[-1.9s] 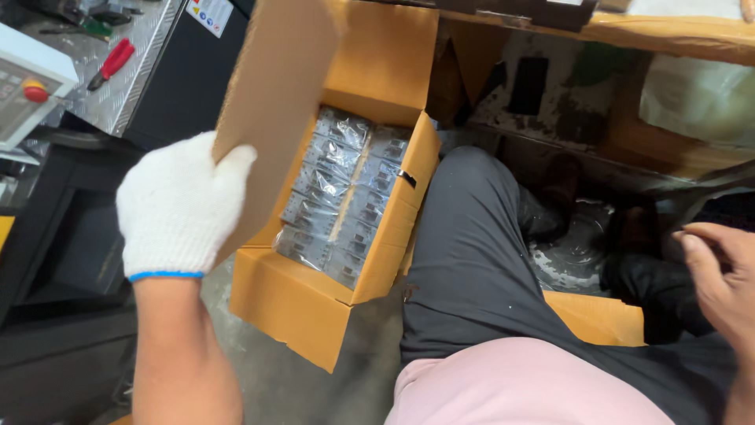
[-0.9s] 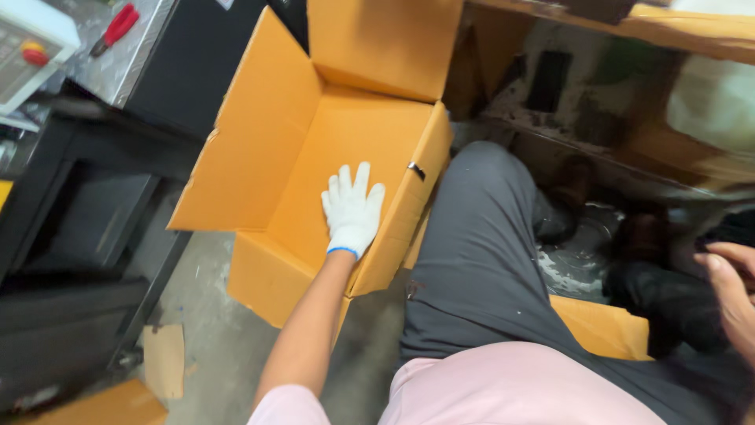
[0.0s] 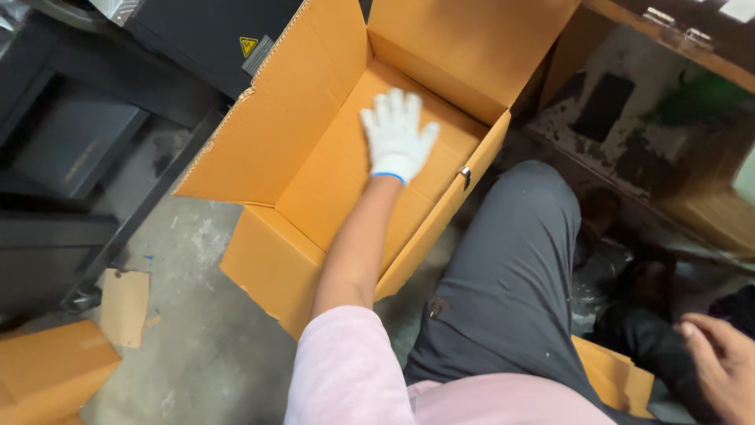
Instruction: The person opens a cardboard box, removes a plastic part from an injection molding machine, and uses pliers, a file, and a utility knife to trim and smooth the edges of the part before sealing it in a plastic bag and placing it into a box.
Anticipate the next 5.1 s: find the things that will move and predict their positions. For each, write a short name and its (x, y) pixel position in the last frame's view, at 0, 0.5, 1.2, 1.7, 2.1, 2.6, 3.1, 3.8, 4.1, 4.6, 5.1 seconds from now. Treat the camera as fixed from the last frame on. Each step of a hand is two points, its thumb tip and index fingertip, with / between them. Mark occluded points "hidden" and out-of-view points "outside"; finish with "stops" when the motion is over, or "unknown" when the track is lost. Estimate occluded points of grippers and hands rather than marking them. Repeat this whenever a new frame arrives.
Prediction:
flat cardboard sheet: (380, 177) (395, 171) (376, 161) (369, 165) (372, 159) (346, 167) stops
left hand: (433, 129)/(411, 97) (403, 189)/(373, 133) (388, 247)/(352, 175) (444, 107)/(384, 50) (464, 126)/(401, 67) (487, 94)/(459, 71) (710, 354)/(687, 333) (637, 347)/(647, 313) outside unknown
right hand: (686, 331)/(684, 326) (670, 319)/(673, 318) (674, 310)/(672, 305) (685, 360)/(687, 354) (712, 400)/(703, 390) unknown

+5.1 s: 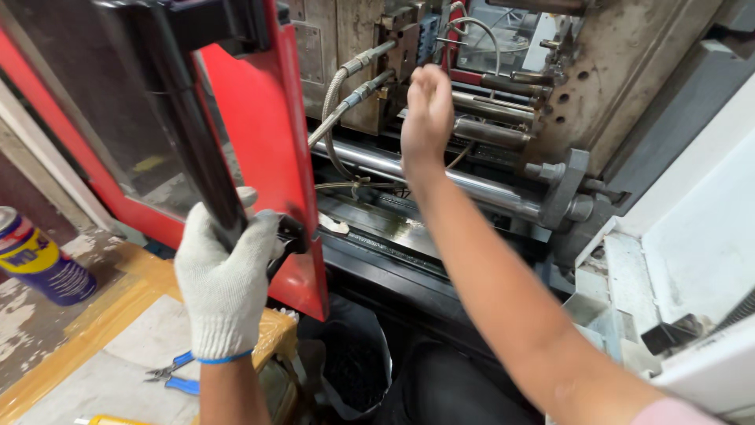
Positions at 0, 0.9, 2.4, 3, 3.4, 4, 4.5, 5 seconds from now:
red sliding machine door with windows: (177, 153) (194, 154) (427, 346) outside stops
gray molded plastic housing: (427, 41) (450, 33) outside outside outside outside outside outside
blue-handled cutting pliers: (177, 374) (177, 374) (177, 374) (177, 374) (229, 360) outside outside outside
left hand: (270, 216)/(252, 197) (266, 249)/(235, 219) outside outside outside outside outside outside
right hand: (418, 90)/(421, 74) (465, 41)/(470, 37) outside/(457, 410) (180, 390)/(172, 341) (238, 381)/(235, 357) outside outside outside

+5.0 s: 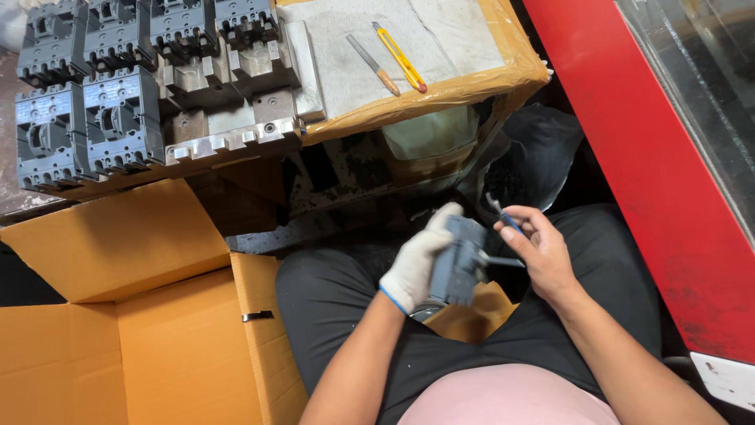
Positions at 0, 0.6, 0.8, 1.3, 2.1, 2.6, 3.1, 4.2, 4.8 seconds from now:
gray molded plastic housing: (457, 260) (488, 250) (439, 230) (430, 232) (430, 224) (433, 228) (436, 220) (387, 59) (402, 77)
blue-handled cutting pliers: (507, 220) (514, 205) (482, 251) (474, 265) (511, 234) (503, 167) (454, 42) stops
metal file with wooden handle: (373, 65) (373, 65) (373, 65) (373, 65) (373, 65) (373, 65) (373, 65) (493, 181) (439, 126)
thin gray plastic sprue: (505, 261) (531, 261) (463, 234) (459, 246) (512, 192) hidden hidden hidden hidden
left hand: (442, 230)/(458, 203) (484, 283)/(477, 216) (446, 235)/(446, 196) (422, 221)/(436, 200) (428, 211)/(438, 197) (430, 217)/(414, 187) (441, 222)/(422, 190) (397, 73)/(387, 44) (407, 86)/(403, 57)
right hand: (500, 237)/(500, 217) (524, 206)/(513, 206) (481, 247)/(477, 233) (474, 282)/(478, 246) (514, 229)/(499, 228) (489, 175)/(496, 155) (415, 69)/(425, 53) (484, 180)/(472, 191) (431, 140)/(427, 156)

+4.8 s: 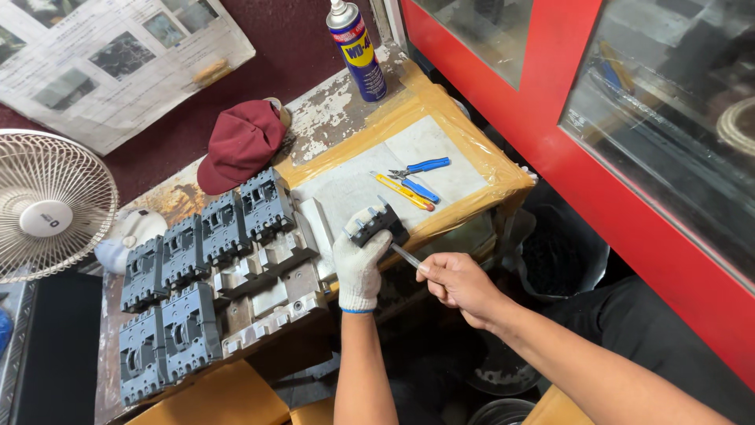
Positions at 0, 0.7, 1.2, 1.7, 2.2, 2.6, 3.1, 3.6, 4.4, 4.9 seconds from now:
gray molded plastic housing: (380, 227) (376, 231) (468, 295) (508, 352) (373, 221) (379, 221) (379, 226) (377, 220) (453, 363) (454, 353)
metal file with wooden handle: (419, 266) (407, 261) (512, 270) (506, 303) (459, 277) (419, 259) (403, 245) (410, 254) (371, 206) (363, 225)
left hand: (385, 234)/(377, 210) (384, 237)/(372, 214) (471, 307)/(437, 271) (532, 386)/(488, 304) (377, 220)/(365, 199) (377, 227)/(371, 203) (379, 228)/(372, 207) (377, 222)/(368, 202) (458, 362)/(445, 340) (455, 347)/(446, 330)
right hand: (424, 266)/(425, 281) (409, 263)/(413, 279) (510, 263)/(504, 273) (517, 308)/(510, 313) (463, 271)/(462, 286) (425, 260)/(427, 277) (395, 248)/(398, 263) (409, 255)/(415, 272) (392, 221)/(388, 212) (483, 366)/(467, 351)

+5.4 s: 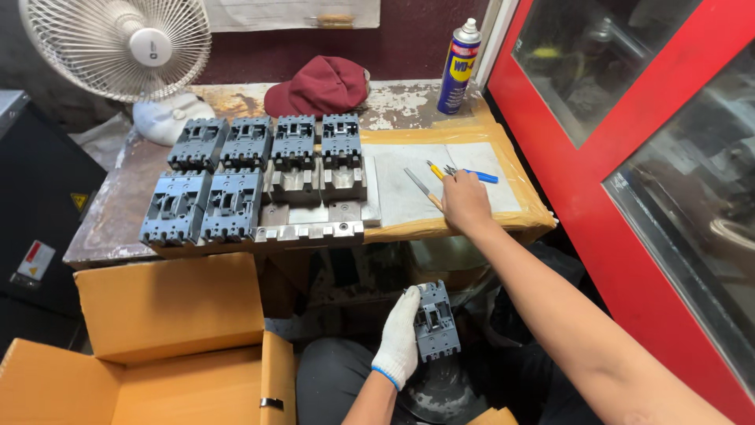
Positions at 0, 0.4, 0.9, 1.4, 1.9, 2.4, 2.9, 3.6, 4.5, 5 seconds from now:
gray molded plastic housing: (434, 320) (441, 318) (455, 326) (478, 368) (449, 344) (436, 334) (438, 334) (423, 324) stops
yellow utility knife: (439, 174) (443, 189) (512, 315) (510, 332) (491, 366) (464, 365) (459, 365) (438, 400) (455, 378) (446, 377)
left hand: (414, 290)/(428, 288) (418, 288)/(431, 283) (437, 296)/(450, 290) (448, 324)/(475, 323) (426, 315)/(454, 317) (413, 309)/(439, 308) (416, 310)/(438, 307) (412, 311)/(424, 302) stops
right hand: (445, 191)/(448, 186) (448, 200)/(448, 186) (502, 314)/(493, 314) (492, 344)/(488, 333) (483, 381)/(485, 362) (464, 372)/(464, 371) (461, 370)/(463, 375) (444, 401)/(441, 409) (451, 387)/(457, 384) (447, 389)/(454, 386)

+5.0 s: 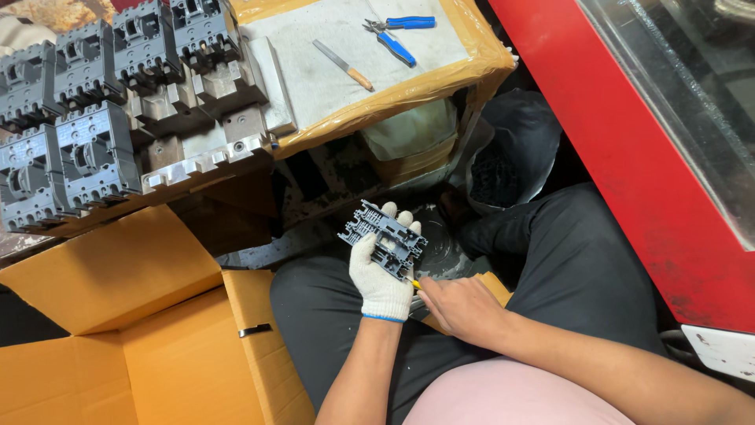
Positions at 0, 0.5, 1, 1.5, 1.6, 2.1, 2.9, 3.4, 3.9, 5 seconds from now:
gray molded plastic housing: (383, 240) (386, 241) (385, 242) (387, 238) (388, 239) (398, 244) (398, 249) (455, 282) (396, 241) (390, 241)
yellow utility knife: (418, 284) (443, 253) (440, 253) (462, 262) (447, 265) (423, 259) (465, 241) (477, 217) (436, 280) (447, 266)
left hand: (370, 233)/(379, 209) (359, 230)/(379, 211) (360, 230)/(379, 212) (363, 235)/(381, 205) (361, 239)/(379, 203) (381, 251)/(384, 206) (354, 253)/(388, 205) (441, 263)/(473, 234) (365, 228)/(393, 206) (359, 229)/(391, 208)
right hand: (421, 295)/(429, 289) (446, 265)/(444, 243) (444, 263)/(441, 243) (465, 269)/(449, 254) (460, 277)/(444, 256) (427, 274)/(448, 275) (448, 263)/(451, 243) (461, 250)/(457, 220) (440, 286)/(441, 283) (454, 274)/(437, 250)

